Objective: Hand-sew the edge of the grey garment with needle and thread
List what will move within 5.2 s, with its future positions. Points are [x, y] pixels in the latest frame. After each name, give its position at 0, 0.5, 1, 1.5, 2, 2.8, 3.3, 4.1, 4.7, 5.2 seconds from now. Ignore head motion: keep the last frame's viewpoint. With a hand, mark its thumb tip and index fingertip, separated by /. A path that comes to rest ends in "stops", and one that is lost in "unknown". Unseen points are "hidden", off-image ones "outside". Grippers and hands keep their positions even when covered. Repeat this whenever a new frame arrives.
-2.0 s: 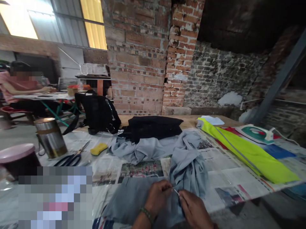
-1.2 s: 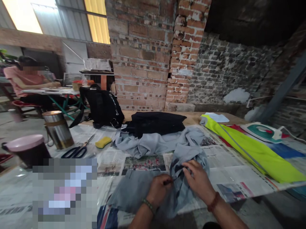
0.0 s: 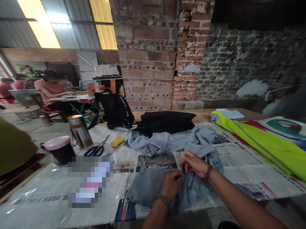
grey garment: [192, 153] [189, 161] [192, 159] [192, 158] [193, 152] [194, 151] [194, 153] [194, 157] stops
sewing needle with thread: [182, 155] [182, 138] [191, 113] [197, 102] [182, 162] [182, 166] [182, 167] [183, 169] stops
left hand: [182, 179]/[185, 180] [178, 179]/[182, 174] [179, 177]/[183, 175] [179, 176]/[182, 176] [180, 175]/[182, 177] [181, 175]/[183, 176] [182, 174]/[183, 176] [181, 172]/[182, 175] [183, 173]/[185, 176] [182, 174]/[184, 176]
right hand: [180, 155]/[182, 158] [182, 142]/[182, 141] [192, 114]/[192, 113] [198, 104]/[197, 103] [185, 166]/[181, 169] [183, 163]/[177, 162] [178, 162]/[182, 165] [187, 175]/[183, 172] [185, 175]/[183, 175] [184, 172]/[183, 174]

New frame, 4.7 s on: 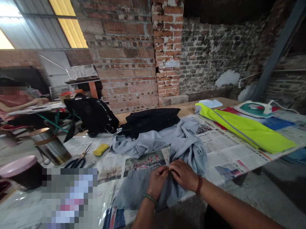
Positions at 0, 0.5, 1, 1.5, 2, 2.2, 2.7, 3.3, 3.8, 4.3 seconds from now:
sewing needle with thread: [169, 167] [169, 168] [168, 169] [181, 143] [212, 129] [226, 127] [248, 128] [178, 169] [170, 177] [170, 176]
left hand: [169, 171]/[172, 173] [169, 172]/[171, 174] [168, 173]/[171, 174] [168, 172]/[170, 174] [168, 172]/[169, 174] [168, 171]/[169, 174] [168, 171]/[170, 174] [165, 176]/[169, 175] [162, 179]/[165, 179] [163, 178]/[166, 178]
right hand: [172, 172]/[170, 172] [171, 170]/[170, 171] [171, 170]/[169, 172] [182, 145]/[181, 146] [216, 132]/[215, 132] [228, 131]/[227, 131] [251, 129]/[251, 132] [180, 170]/[179, 172] [173, 181]/[172, 186] [173, 180]/[171, 184]

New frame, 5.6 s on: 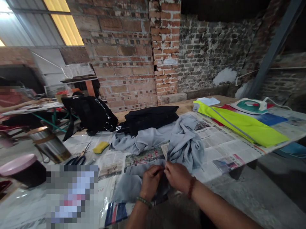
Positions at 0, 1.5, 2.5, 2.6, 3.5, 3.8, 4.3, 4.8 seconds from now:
grey garment: [177, 153] [177, 146] [175, 154] [175, 154] [175, 154] [173, 154] [173, 157] [173, 157]
sewing needle with thread: [164, 167] [159, 146] [177, 114] [179, 111] [176, 126] [176, 149] [175, 152] [175, 152]
left hand: [162, 172]/[166, 171] [161, 168]/[162, 169] [162, 168]/[162, 170] [162, 169]/[162, 170] [161, 169]/[162, 168] [152, 168]/[155, 164] outside [84, 206]/[57, 207]
right hand: [168, 169]/[166, 169] [159, 149]/[159, 147] [178, 116]/[178, 115] [180, 114]/[180, 112] [175, 127]/[176, 128] [175, 150]/[174, 151] [176, 153]/[174, 153] [176, 153]/[174, 153]

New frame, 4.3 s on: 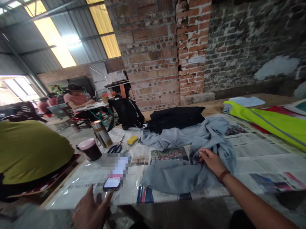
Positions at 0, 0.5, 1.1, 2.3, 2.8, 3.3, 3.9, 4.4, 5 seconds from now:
grey garment: [197, 155] [197, 155] [197, 155] [197, 155] [197, 155] [197, 155] [196, 150] [199, 146] [199, 150]
sewing needle with thread: [199, 151] [199, 152] [200, 152] [201, 154] [202, 149] [199, 148] [199, 148] [186, 152] [185, 163]
smartphone: [116, 174] [119, 172] [119, 170] [95, 174] stops
left hand: [109, 190]/[92, 185] [125, 179]/[109, 174] [123, 174]/[112, 177] outside unknown
right hand: [200, 152]/[198, 153] [200, 153]/[199, 152] [200, 153]/[199, 152] [201, 154]/[200, 154] [202, 151]/[200, 151] [200, 149]/[197, 150] [199, 148]/[197, 149] [189, 154]/[184, 154] [188, 164]/[185, 167]

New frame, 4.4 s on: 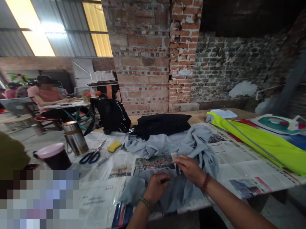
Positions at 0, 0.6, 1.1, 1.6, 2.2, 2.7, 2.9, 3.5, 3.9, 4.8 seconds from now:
sewing needle with thread: [174, 162] [172, 174] [172, 174] [171, 172] [170, 167] [174, 162] [168, 175] [169, 176] [169, 176] [173, 153]
left hand: [168, 184]/[172, 182] [168, 182]/[172, 182] [169, 181]/[172, 183] [170, 181]/[173, 182] [169, 177]/[171, 180] [167, 175]/[168, 180] stops
right hand: [177, 163]/[171, 164] [175, 174]/[172, 179] [176, 173]/[172, 178] [172, 170]/[167, 168] [170, 169]/[171, 169] [177, 167]/[172, 164] [172, 185]/[169, 179] [172, 180]/[170, 179] [170, 179]/[170, 179] [173, 153]/[173, 155]

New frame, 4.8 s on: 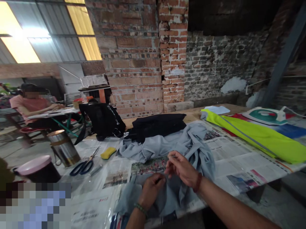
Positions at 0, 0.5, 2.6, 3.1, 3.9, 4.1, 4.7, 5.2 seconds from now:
grey garment: [185, 155] [184, 161] stops
sewing needle with thread: [169, 155] [190, 131] [201, 152] [192, 166] [177, 187] [175, 189] [175, 187] [172, 181]
left hand: [165, 179]/[166, 184] [165, 179]/[166, 183] [167, 182]/[167, 176] [168, 183]/[170, 188] [168, 183]/[170, 186] [167, 183]/[170, 184] [168, 184]/[172, 185] [170, 184]/[174, 187]
right hand: [169, 156]/[170, 158] [191, 132]/[192, 132] [205, 154]/[203, 152] unknown

